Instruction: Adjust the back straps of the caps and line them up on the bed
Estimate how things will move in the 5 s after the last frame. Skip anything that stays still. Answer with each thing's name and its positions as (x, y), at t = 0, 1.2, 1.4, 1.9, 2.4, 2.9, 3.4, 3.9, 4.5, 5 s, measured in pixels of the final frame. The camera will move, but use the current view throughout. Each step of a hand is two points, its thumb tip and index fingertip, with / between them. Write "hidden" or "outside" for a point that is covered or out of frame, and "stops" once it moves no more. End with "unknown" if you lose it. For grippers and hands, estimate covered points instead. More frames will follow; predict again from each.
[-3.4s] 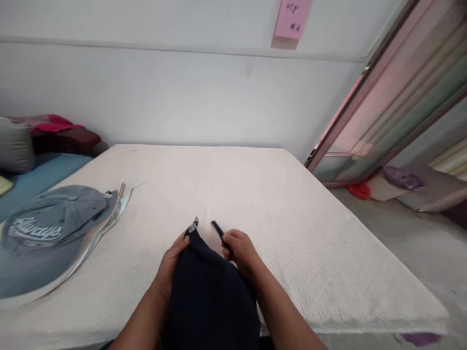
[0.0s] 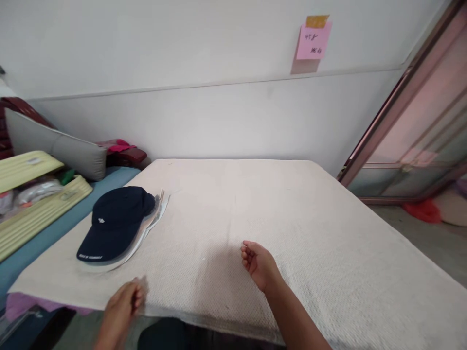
left hand: (142, 278)/(139, 294) (246, 246)/(254, 254) (246, 244)/(250, 254) (246, 238)/(249, 246) (248, 249)/(248, 259) (220, 230)/(234, 254) (204, 219)/(223, 248) (213, 219)/(230, 247) (211, 219)/(228, 246) (216, 228)/(217, 242)
right hand: (245, 244)/(246, 243) (244, 242)/(237, 244) (244, 241)/(236, 243) (241, 238)/(239, 248) (244, 244)/(245, 257) (281, 226)/(261, 243) (312, 221)/(277, 238) (316, 228)/(284, 247) (315, 226)/(283, 244) (269, 226)/(260, 244)

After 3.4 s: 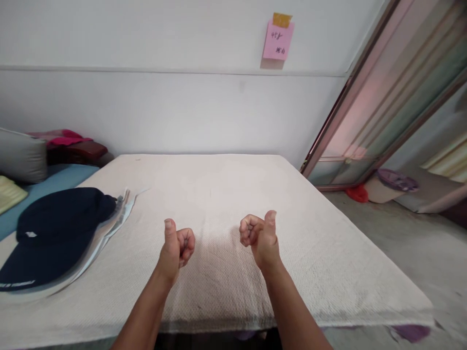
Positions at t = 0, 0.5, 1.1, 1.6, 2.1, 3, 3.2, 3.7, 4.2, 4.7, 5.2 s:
navy baseball cap: (55, 233) (55, 233) (55, 233) (55, 233) (55, 233) (54, 231) (51, 229) (65, 200) (200, 226) (202, 273) (203, 291)
left hand: (169, 219)/(191, 247) (180, 217)/(199, 245) (178, 218)/(197, 245) (185, 227)/(186, 242) unknown
right hand: (275, 211)/(244, 230) (278, 217)/(251, 238) (278, 216)/(251, 236) (238, 220)/(230, 237) (214, 249)/(209, 253) (197, 251)/(199, 259) (196, 251)/(199, 259) (196, 251)/(197, 259) (234, 212)/(225, 210) (226, 255)/(220, 245) (233, 258)/(221, 255)

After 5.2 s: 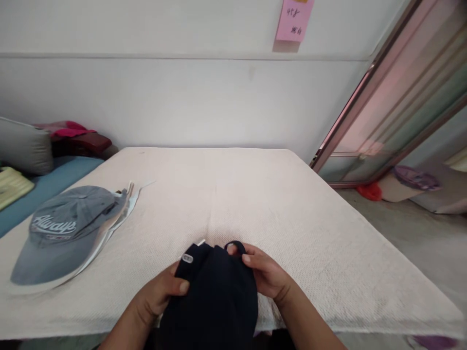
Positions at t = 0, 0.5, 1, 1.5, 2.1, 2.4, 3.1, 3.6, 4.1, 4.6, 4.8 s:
navy baseball cap: (212, 297) (210, 301) (211, 300) (212, 306) (211, 307) (211, 308) (209, 313) (209, 317) stops
left hand: (192, 280)/(203, 269) (205, 257)/(213, 245) (201, 248)/(204, 244) (205, 252)/(211, 250) (204, 253)/(209, 251) (204, 254)/(208, 254) (209, 263)/(212, 258) (207, 264)/(210, 262) (212, 269)/(214, 271) stops
right hand: (243, 259)/(230, 254) (227, 243)/(223, 255) (238, 232)/(235, 237) (228, 244)/(233, 252) (225, 251)/(230, 259) (225, 256)/(229, 264) (223, 259)/(223, 268) (223, 267)/(226, 276) (221, 267)/(225, 273) stops

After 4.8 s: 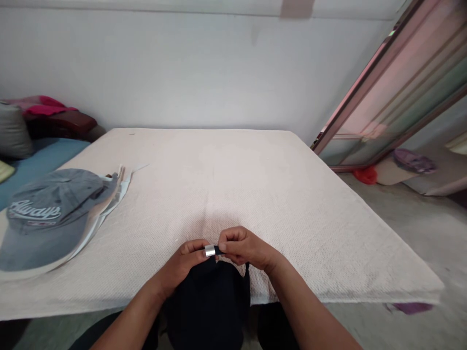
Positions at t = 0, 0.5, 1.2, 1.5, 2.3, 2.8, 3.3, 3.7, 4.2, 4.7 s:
left hand: (211, 252)/(213, 255) (211, 251)/(212, 255) (213, 252)/(213, 255) (213, 254)/(212, 257) (215, 251)/(216, 255) (216, 253)/(225, 247) (207, 245)/(214, 244) (213, 255)/(218, 246) (216, 253)/(216, 253) (214, 250)/(214, 250)
right hand: (220, 247)/(226, 253) (219, 249)/(223, 255) (218, 247)/(221, 249) (219, 250)/(223, 253) (219, 250)/(222, 251) (219, 248)/(212, 244) (225, 238)/(220, 239) (225, 248)/(218, 242) (222, 250)/(217, 246) (227, 251)/(222, 249)

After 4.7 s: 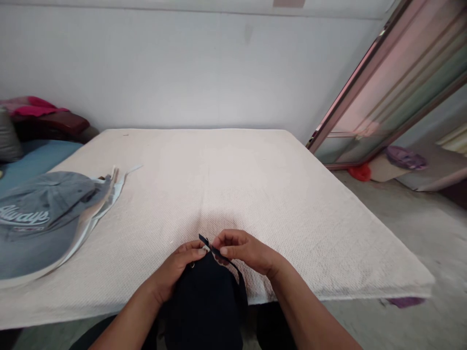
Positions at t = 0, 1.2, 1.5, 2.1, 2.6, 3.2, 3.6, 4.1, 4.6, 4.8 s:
navy baseball cap: (204, 301) (205, 307) (206, 307) (207, 307) (207, 305) (209, 305) (210, 306) (213, 305) stops
left hand: (208, 252)/(208, 252) (211, 268)/(216, 264) (214, 270)/(221, 262) (211, 270)/(213, 258) (212, 273)/(215, 256) (207, 257)/(215, 261) (209, 274)/(223, 264) (216, 260)/(222, 267) (214, 253)/(220, 262) (209, 247)/(216, 258)
right hand: (221, 253)/(216, 250) (219, 263)/(217, 258) (219, 266)/(212, 256) (216, 262)/(213, 255) (213, 261)/(214, 255) (213, 261)/(215, 255) (213, 261)/(216, 256) (213, 258)/(216, 254) (214, 252)/(223, 260) (215, 249)/(223, 255)

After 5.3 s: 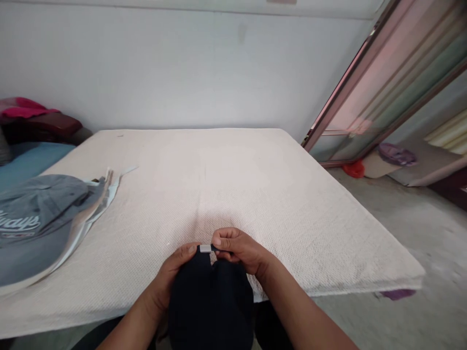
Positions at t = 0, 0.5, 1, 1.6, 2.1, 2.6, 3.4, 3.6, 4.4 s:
navy baseball cap: (211, 299) (212, 285) (217, 268) (181, 215) (248, 169) (297, 161) (292, 163) stops
left hand: (198, 246)/(206, 249) (185, 230)/(202, 237) (183, 228)/(194, 225) (141, 206)/(148, 191) (184, 207)/(194, 203) (198, 215)/(201, 213) (129, 230)/(122, 230) (89, 243)/(78, 246) unknown
right hand: (214, 240)/(220, 250) (232, 228)/(232, 234) (242, 207)/(237, 214) (230, 227)/(226, 227) (279, 187)/(282, 193) (321, 173)/(316, 173) (256, 211)/(259, 207) (226, 217)/(230, 212) (195, 221)/(196, 219)

